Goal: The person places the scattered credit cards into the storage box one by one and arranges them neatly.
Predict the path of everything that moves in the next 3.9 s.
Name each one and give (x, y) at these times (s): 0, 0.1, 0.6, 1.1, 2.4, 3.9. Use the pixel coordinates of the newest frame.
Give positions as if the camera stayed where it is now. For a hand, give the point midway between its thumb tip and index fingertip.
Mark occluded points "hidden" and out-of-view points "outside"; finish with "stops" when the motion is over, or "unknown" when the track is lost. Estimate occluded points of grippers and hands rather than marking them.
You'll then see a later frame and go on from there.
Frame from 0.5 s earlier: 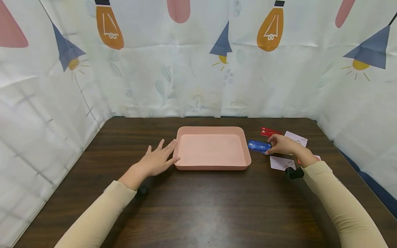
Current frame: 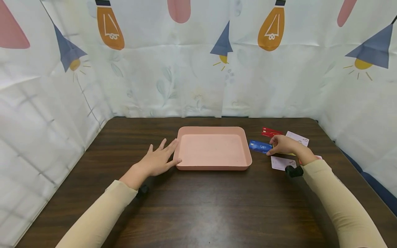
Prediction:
blue VIP card: (261, 147) (260, 147) (261, 146) (261, 145) (260, 132) (228, 136)
right hand: (265, 150) (265, 150) (265, 149) (266, 145) (267, 130) (232, 135)

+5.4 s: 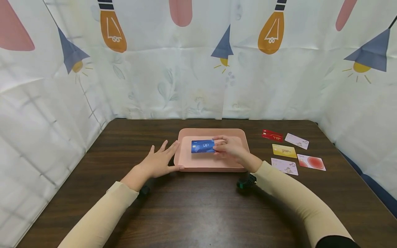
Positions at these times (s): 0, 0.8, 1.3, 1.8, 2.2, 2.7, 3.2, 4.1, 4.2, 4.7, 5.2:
blue VIP card: (203, 146) (196, 144) (195, 143) (195, 143) (193, 142) stops
right hand: (207, 144) (200, 142) (198, 140) (197, 138) (195, 138) (193, 141) (193, 142) (195, 143) (194, 143) (193, 144) (196, 141)

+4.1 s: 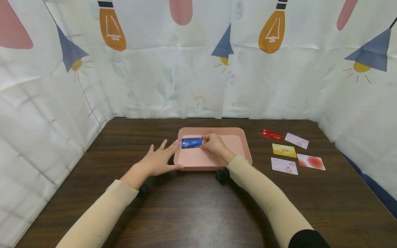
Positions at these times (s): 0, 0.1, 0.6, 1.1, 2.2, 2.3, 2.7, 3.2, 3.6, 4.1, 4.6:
right hand: (194, 143) (194, 143) (193, 143) (196, 141) (210, 134) (213, 134) (224, 133) (239, 133) (252, 134) (267, 135) (280, 144)

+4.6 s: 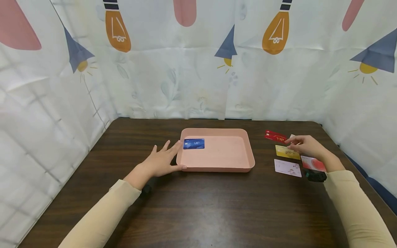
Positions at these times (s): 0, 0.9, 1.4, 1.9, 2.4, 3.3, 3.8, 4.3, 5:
yellow-gold card: (288, 152) (288, 152) (288, 152) (287, 151) (287, 152) (287, 150) (289, 148) (287, 138) (260, 131)
right hand: (283, 146) (294, 153) (293, 153) (294, 154) (293, 154) (294, 148) (296, 146) (294, 137) (267, 130)

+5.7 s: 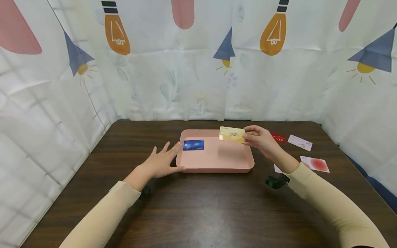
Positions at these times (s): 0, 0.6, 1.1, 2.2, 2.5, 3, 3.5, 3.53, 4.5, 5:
yellow-gold card: (232, 134) (217, 136) (208, 139) (195, 152) stops
right hand: (238, 132) (222, 134) (213, 137) (198, 148) (196, 149) (195, 149) (194, 150) stops

